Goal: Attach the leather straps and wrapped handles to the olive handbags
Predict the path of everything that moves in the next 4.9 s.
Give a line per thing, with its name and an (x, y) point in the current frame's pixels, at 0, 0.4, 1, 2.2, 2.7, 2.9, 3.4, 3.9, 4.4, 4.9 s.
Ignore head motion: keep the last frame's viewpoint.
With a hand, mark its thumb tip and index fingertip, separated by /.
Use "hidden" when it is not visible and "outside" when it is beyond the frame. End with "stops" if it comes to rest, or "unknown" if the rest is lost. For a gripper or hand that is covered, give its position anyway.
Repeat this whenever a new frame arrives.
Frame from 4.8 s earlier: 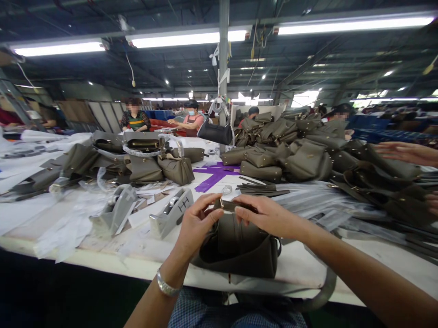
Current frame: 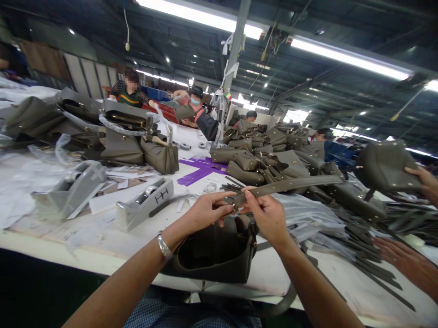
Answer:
olive leather handbag: (214, 253) (215, 254) (208, 262) (212, 264) (210, 261) (208, 262) (204, 258) (199, 263) stops
olive leather strap with wrapped handle: (264, 190) (272, 198) (264, 174) (220, 208) (214, 215) (210, 212) (207, 214) (189, 206) (199, 201) (216, 196)
left hand: (235, 208)/(237, 195) (231, 211)/(234, 197) (220, 219)/(222, 205) (226, 222)/(222, 204) (204, 214)/(206, 214) (204, 220)/(204, 210) (179, 219)/(182, 220) (179, 221)/(182, 209) (198, 230)/(199, 219) (203, 239)/(206, 224)
right hand: (247, 193)/(242, 191) (236, 205)/(231, 205) (275, 164)/(265, 156) (223, 212)/(226, 208) (224, 218)/(219, 207) (221, 215)/(217, 205) (226, 213)/(223, 204) (190, 217)/(192, 214) (198, 201)/(204, 211) (210, 195)/(214, 207)

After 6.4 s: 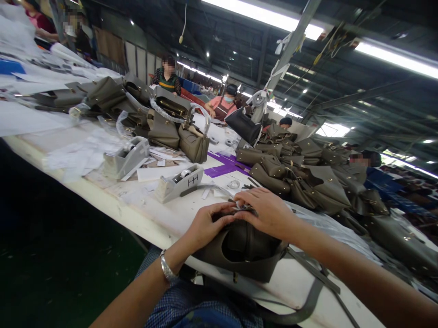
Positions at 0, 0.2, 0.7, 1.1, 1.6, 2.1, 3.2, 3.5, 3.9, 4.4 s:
olive leather handbag: (241, 250) (240, 247) (238, 238) (241, 242) (262, 247) (286, 244) (265, 250) (263, 251) (262, 250) (248, 244)
olive leather strap with wrapped handle: (236, 207) (239, 206) (250, 197) (253, 202) (283, 188) (300, 170) (283, 179) (285, 181) (282, 182) (274, 182)
left hand: (235, 220)/(236, 207) (230, 217)/(233, 202) (200, 213)/(197, 202) (171, 220)/(167, 214) (253, 198)/(250, 205) (280, 179)/(273, 196) (275, 197)/(272, 209) (273, 202)/(269, 203) (270, 204)/(262, 194) (255, 199)/(265, 194)
right hand: (237, 213)/(235, 202) (251, 221)/(244, 190) (296, 189)/(290, 198) (319, 195)/(302, 193) (312, 195)/(300, 184) (310, 202)/(288, 202) (294, 158)/(280, 158) (300, 175)/(270, 176) (294, 185)/(261, 187) (249, 219)/(246, 221)

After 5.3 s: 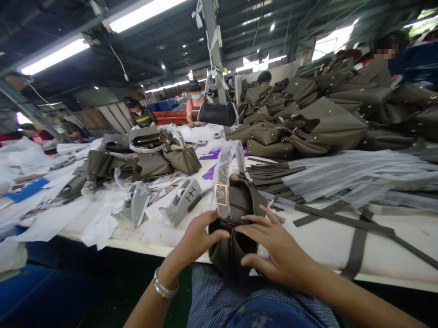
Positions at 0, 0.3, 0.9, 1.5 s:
olive leather handbag: (236, 228) (250, 229) (261, 216) (263, 216)
olive leather strap with wrapped handle: (223, 173) (209, 168) (235, 169) (234, 170)
left hand: (228, 229)/(226, 215) (230, 209)/(225, 209) (262, 203)/(253, 210) (263, 210)/(258, 208)
right hand: (242, 251)/(237, 232) (252, 209)/(253, 209) (267, 228)/(268, 229) (267, 222)/(271, 234)

